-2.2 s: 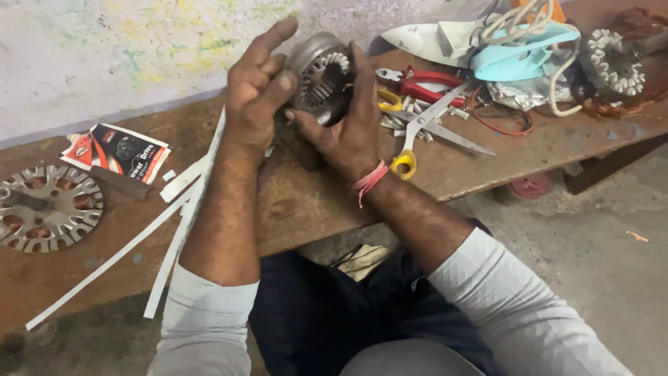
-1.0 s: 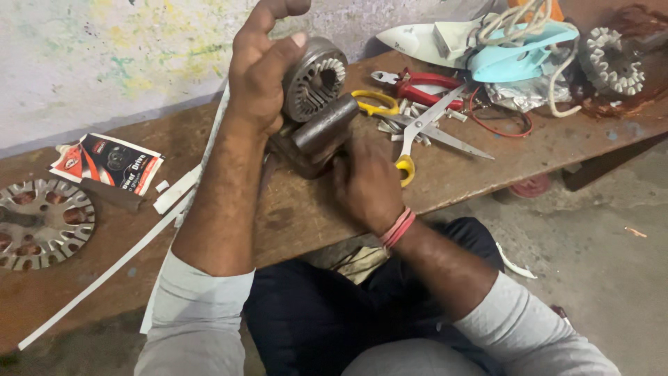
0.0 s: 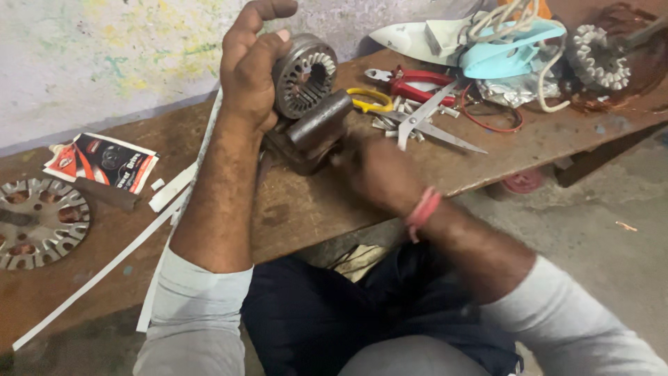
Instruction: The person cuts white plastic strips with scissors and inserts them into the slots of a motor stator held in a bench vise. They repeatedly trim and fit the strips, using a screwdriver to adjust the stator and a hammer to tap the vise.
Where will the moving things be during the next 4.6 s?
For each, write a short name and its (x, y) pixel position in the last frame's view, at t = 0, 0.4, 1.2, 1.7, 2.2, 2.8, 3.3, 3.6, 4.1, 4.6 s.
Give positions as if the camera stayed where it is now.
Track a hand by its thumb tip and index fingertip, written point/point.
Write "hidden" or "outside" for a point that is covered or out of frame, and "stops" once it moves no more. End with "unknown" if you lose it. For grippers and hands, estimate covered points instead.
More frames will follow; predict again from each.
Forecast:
yellow-handled scissors: (410, 121) (401, 119) (473, 148) (420, 177) (412, 122) (397, 117) (395, 118) (402, 112) (411, 109) (399, 105)
left hand: (283, 37)/(292, 9) (284, 41)/(292, 11) (284, 40)/(291, 12) (284, 37)/(293, 6) (285, 40)/(290, 1) stops
right hand: (346, 153)/(352, 141) (378, 147)/(404, 125) (505, 143)/(463, 125) (450, 172)/(440, 161) (465, 107)/(454, 92) (419, 99)/(432, 90) (409, 106)/(423, 93) (417, 91)/(416, 91) (437, 103)/(434, 98) (408, 95)/(417, 87)

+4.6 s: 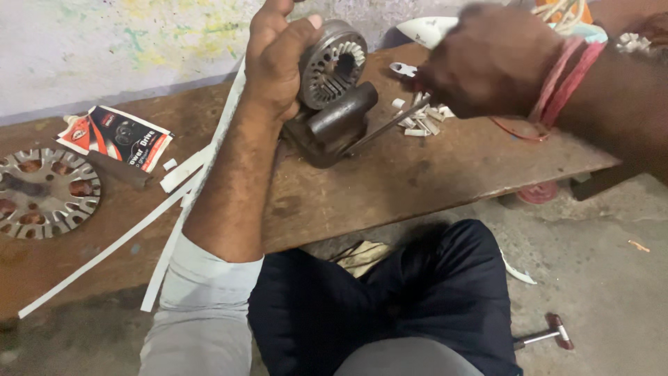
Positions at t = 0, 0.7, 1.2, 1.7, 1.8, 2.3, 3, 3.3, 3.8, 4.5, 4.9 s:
yellow-handled scissors: (423, 103) (427, 106) (463, 87) (429, 156) (410, 151) (366, 211) (303, 219) (303, 218) (303, 217) (283, 189) (293, 196)
left hand: (314, 27)/outside (310, 26)/outside (310, 25)/outside outside (286, 57)/(275, 35) (337, 260)/(363, 196) (300, 236)/(303, 207) (298, 233)/(302, 208) (295, 237)/(304, 210) (289, 205)/(284, 185) (295, 206)/(293, 194)
right hand: (433, 94)/(443, 86) (448, 108)/(448, 97) (508, 82)/(494, 70) (441, 189)/(440, 186) (422, 192)/(421, 191) (354, 269)/(354, 243) (426, 126)/(419, 131) (400, 128)/(398, 136) (395, 133)/(395, 138) (376, 132)/(371, 100) (351, 130)/(340, 110)

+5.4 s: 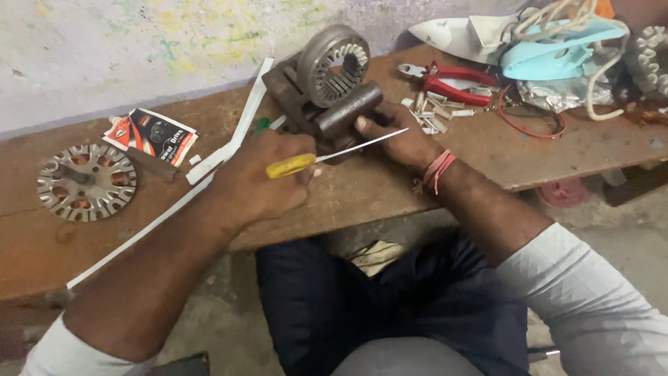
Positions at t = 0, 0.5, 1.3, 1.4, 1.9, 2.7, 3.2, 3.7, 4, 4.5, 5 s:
yellow-handled scissors: (322, 159) (297, 174) (313, 162) (314, 160) (316, 156) (241, 182) (268, 192) (221, 169) (221, 141) (181, 40) (246, 25)
left hand: (309, 176)/(302, 173) (302, 186)/(295, 181) (310, 176)/(303, 170) (313, 175)/(307, 165) (317, 171)/(306, 160) (260, 195)/(256, 189) (276, 199)/(271, 198) (266, 192)/(271, 181) (264, 150)/(270, 145) (229, 40)/(229, 32) (289, 38)/(289, 35)
right hand: (356, 123)/(348, 107) (354, 127)/(349, 107) (349, 137)/(355, 123) (349, 136)/(356, 122) (349, 137)/(359, 129) (355, 134)/(372, 105) (331, 207)/(332, 195) (298, 193)/(300, 186) (302, 180)/(311, 183) (365, 149)/(367, 137) (359, 154)/(363, 145)

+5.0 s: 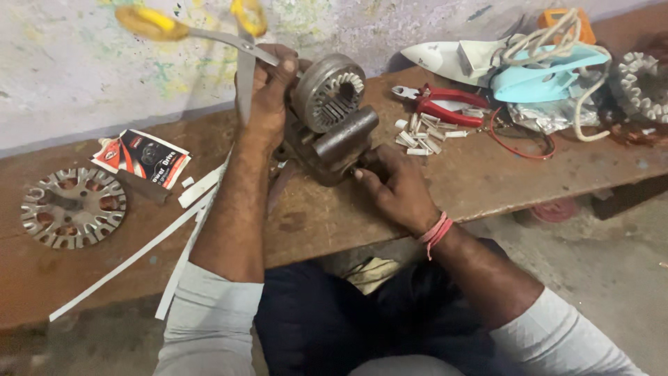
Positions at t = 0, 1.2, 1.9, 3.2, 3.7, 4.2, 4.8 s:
yellow-handled scissors: (246, 47) (246, 40) (235, 42) (235, 51) (241, 49) (247, 52) (232, 48)

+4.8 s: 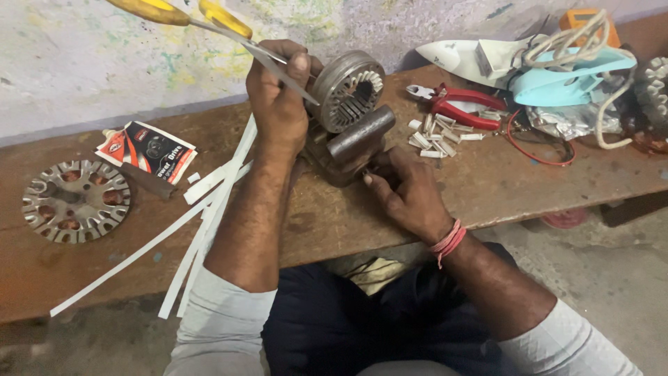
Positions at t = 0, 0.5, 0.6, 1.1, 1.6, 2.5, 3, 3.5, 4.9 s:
yellow-handled scissors: (246, 43) (249, 50) (250, 46) (242, 39) (245, 44) (247, 46) (221, 106) (227, 144) (213, 145)
green-handled screwdriver: hidden hidden hidden hidden hidden hidden (259, 177) (259, 177) (272, 39)
left hand: (302, 56)/(302, 56) (313, 60)/(306, 59) (309, 59)/(303, 58) (301, 57)/(303, 55) (302, 57)/(301, 56) (307, 58)/(302, 53) (238, 122)/(242, 124) (241, 152)/(242, 151) (260, 28)/outside

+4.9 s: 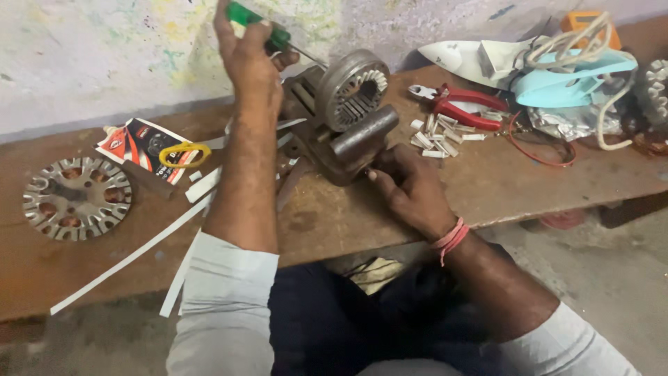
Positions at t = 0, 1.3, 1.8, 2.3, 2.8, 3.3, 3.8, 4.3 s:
green-handled screwdriver: (274, 37) (302, 63) (305, 48) (310, 56) (316, 53) (323, 54) stops
left hand: (263, 25)/outside (287, 37)/(280, 24) (284, 16)/(287, 3) (323, 43)/(306, 36) (333, 53)/(310, 44) (303, 59)/(303, 50) (331, 47)/(316, 37) (309, 67)/(309, 54)
right hand: (374, 175)/(380, 165) (380, 166)/(386, 154) (351, 155)/(394, 84) (350, 155)/(397, 80) (318, 120)/(394, 51) (322, 120)/(393, 52) (322, 122)/(393, 50) (323, 122)/(388, 48)

